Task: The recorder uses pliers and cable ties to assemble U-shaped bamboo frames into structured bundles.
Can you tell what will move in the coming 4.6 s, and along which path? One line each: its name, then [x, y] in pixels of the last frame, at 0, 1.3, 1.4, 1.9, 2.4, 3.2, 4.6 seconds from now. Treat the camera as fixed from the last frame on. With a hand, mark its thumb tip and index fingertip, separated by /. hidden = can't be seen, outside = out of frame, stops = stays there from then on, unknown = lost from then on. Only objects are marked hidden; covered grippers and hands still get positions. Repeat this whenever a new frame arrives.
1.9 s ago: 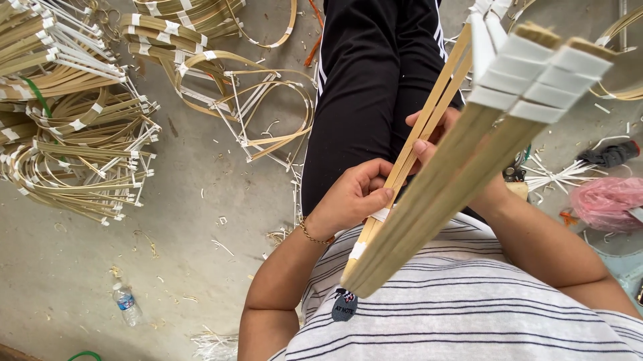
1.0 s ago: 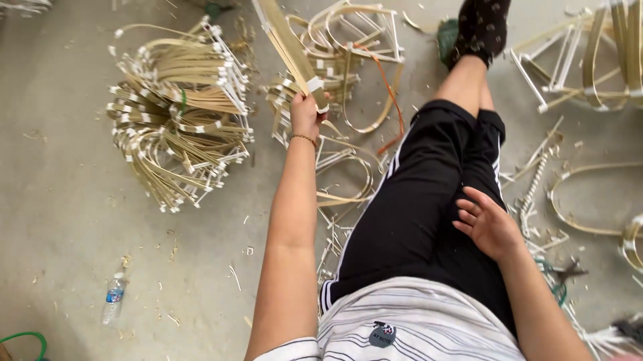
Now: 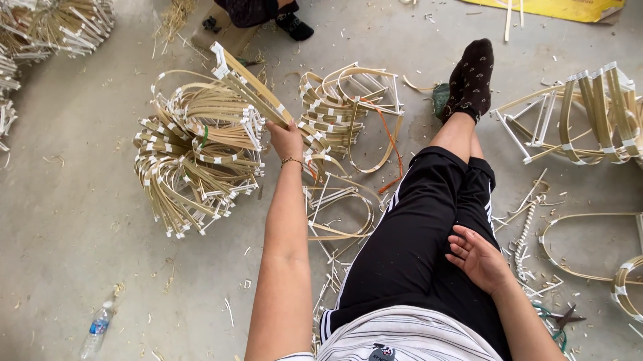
U-shaped bamboo frame with white crossbar: [593, 248] [593, 248] [593, 248] [593, 248] [512, 206] [444, 222] [526, 214]
left hand: [292, 121]/[273, 119] [318, 120]/[303, 112] [350, 146]/[340, 132] [412, 225]/[405, 195] [418, 212]/[414, 197] [388, 199]/[399, 202] [426, 231]/[430, 204]
right hand: [471, 232]/[456, 228] [473, 240]/[458, 233] [482, 238]/[468, 230] [504, 258]/[512, 251] [508, 241]/[505, 241] [491, 236]/[484, 223] [541, 228]/[528, 223]

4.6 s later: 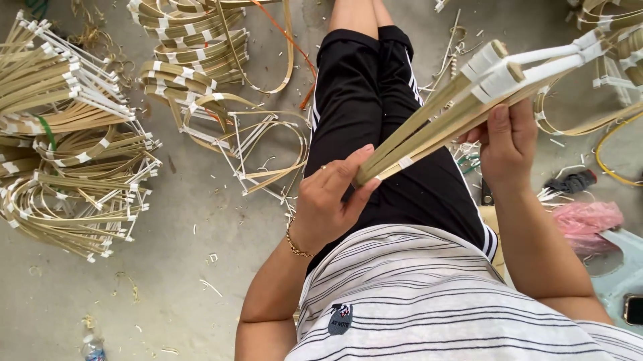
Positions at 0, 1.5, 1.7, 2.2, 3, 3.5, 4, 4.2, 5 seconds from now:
U-shaped bamboo frame with white crossbar: [482, 105] hidden outside outside hidden hidden hidden hidden hidden
U-shaped bamboo frame with white crossbar: hidden hidden [598, 104] [561, 92] [369, 108] [333, 112] [326, 137] [332, 147] [410, 113]
left hand: [375, 178]/[366, 146] [299, 147]/[279, 133] [346, 146]/[323, 113] [352, 152]/[336, 124] [349, 135]/[352, 126] [324, 140]/[327, 123] [323, 141]/[331, 127] [308, 133]/[317, 121] [352, 185]/[333, 142]
right hand: [502, 106]/[488, 103] [463, 142]/[479, 121] [482, 137]/[508, 120] [488, 118]/[493, 112] [395, 193]/[391, 175] [416, 164]/[404, 128] [400, 196]/[389, 169] [405, 192]/[396, 168] [434, 123]/[409, 130]

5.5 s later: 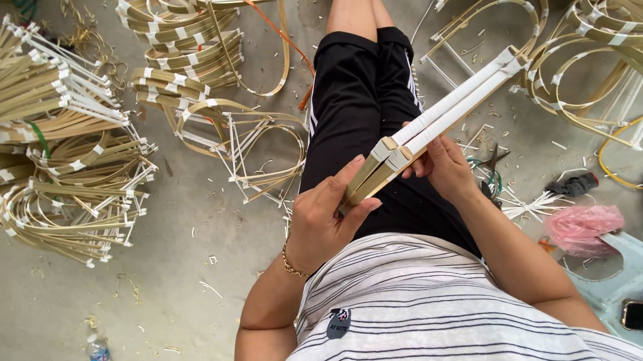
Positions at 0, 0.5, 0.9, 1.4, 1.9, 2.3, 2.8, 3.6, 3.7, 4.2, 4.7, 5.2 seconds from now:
U-shaped bamboo frame with white crossbar: [427, 130] [456, 123] [383, 147] [336, 114] [233, 153] [249, 163] [249, 163] [249, 163] [249, 163] [249, 163] [249, 163] hidden
U-shaped bamboo frame with white crossbar: [480, 48] [480, 48] [480, 48] [480, 48] [480, 48] [480, 48] [437, 64] [333, 120] [333, 124] [407, 100] [373, 156] [270, 112]
left hand: [380, 204]/[359, 158] [330, 166]/[345, 140] [367, 184]/[368, 171] [311, 153]/[302, 142] [252, 187]/[260, 186] [273, 183]/[276, 178] [296, 150]/[287, 129] [304, 124]/[328, 106] [307, 125]/[330, 108] [334, 158]/[311, 115] [324, 155]/[303, 120] [218, 139]/[212, 123]
right hand: [435, 136]/[407, 127] [437, 130]/[414, 126] [408, 145]/[391, 134] [406, 130]/[397, 113] [447, 105]/[455, 94] [456, 116]/[464, 107] [466, 128]/[453, 126] [397, 194]/[395, 193] [394, 202]/[392, 203] [432, 136]/[430, 107] [439, 134]/[429, 119] [447, 112]/[441, 88]

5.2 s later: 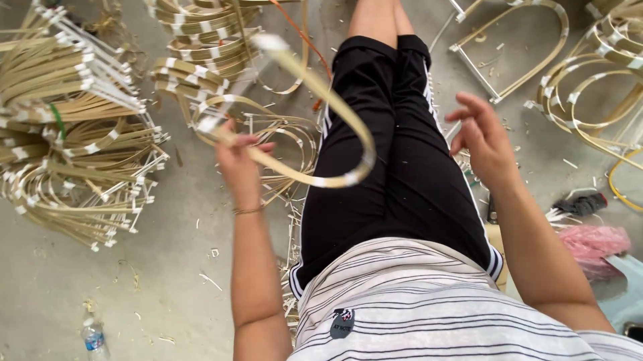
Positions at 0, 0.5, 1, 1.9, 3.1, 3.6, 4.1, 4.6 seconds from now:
U-shaped bamboo frame with white crossbar: [291, 115] [264, 150] stops
U-shaped bamboo frame with white crossbar: [510, 50] [510, 50] [479, 70] [369, 134] [465, 136] [485, 147] [415, 123] [371, 158]
left hand: [240, 138]/[234, 123] [250, 190]/[232, 184] [307, 140]/[304, 125] [344, 126]/[349, 110] [396, 213]/[390, 186] [401, 224]/[397, 190] [354, 178]/[349, 147] [337, 169]/[337, 150]
right hand: [467, 123]/[461, 99] [457, 107]/[465, 100] [473, 108]/[476, 95] [438, 191]/[441, 161] [476, 131]/[465, 108] [474, 143]/[480, 92] [489, 137]/[477, 116] [428, 188]/[435, 147]

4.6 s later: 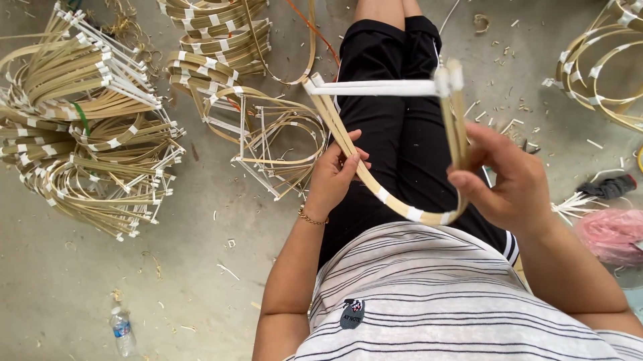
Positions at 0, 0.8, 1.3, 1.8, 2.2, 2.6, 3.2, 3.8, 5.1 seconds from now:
U-shaped bamboo frame with white crossbar: [392, 140] [291, 138] [291, 138] [291, 138] [291, 138] [291, 138] [291, 138] [291, 138] hidden
U-shaped bamboo frame with white crossbar: hidden outside [638, 74] [574, 104] [410, 104] [379, 123] [494, 113] [488, 109] [270, 115]
U-shaped bamboo frame with white crossbar: hidden hidden hidden hidden [517, 98] [517, 98] hidden hidden [550, 68]
left hand: [355, 153]/[356, 132] [317, 136]/[313, 128] [292, 166]/[288, 161] [349, 123]/[358, 120] [372, 131]/[376, 123] [366, 131]/[370, 123] [365, 154]/[362, 132] [377, 153]/[375, 132] [321, 126]/[324, 124]
right hand: [453, 173]/[464, 129] [544, 117]/[572, 105] [551, 108]/[559, 91] [489, 161]/[478, 147] [466, 186]/[486, 146] [422, 216]/[411, 192] [482, 133]/[478, 114] [476, 137]/[472, 114] [531, 122]/[529, 111]

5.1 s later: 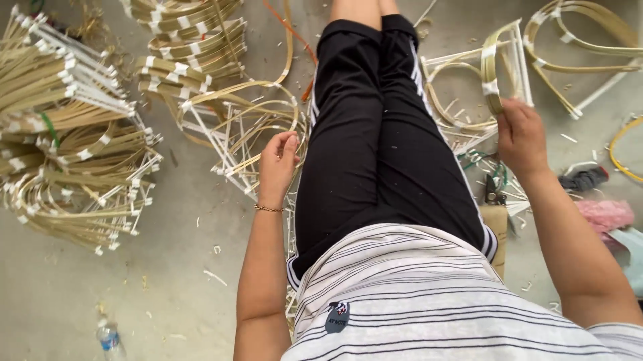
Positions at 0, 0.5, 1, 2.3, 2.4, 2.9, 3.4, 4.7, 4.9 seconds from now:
U-shaped bamboo frame with white crossbar: [504, 70] [362, 110] [368, 134] [405, 156] [409, 156] [219, 120] [244, 134] stops
U-shaped bamboo frame with white crossbar: [464, 88] [464, 88] [464, 88] [464, 88] [464, 88] [464, 88] [482, 90] [373, 132] [366, 138]
left hand: [294, 137]/[297, 135] [324, 132]/[330, 121] [331, 138]/[330, 125] [363, 222]/[357, 180] [365, 222]/[360, 181] [223, 176]/[228, 168] [292, 160]/[294, 154] [316, 146]/[313, 127] [312, 146]/[309, 128]
right hand: [493, 121]/[490, 111] [421, 173]/[446, 123] [409, 192]/[402, 157] [422, 114]/[412, 114] [424, 114]/[410, 113] [443, 141]/[445, 131] [532, 109]/[541, 94] [413, 156]/[409, 144] [406, 174]/[403, 158]

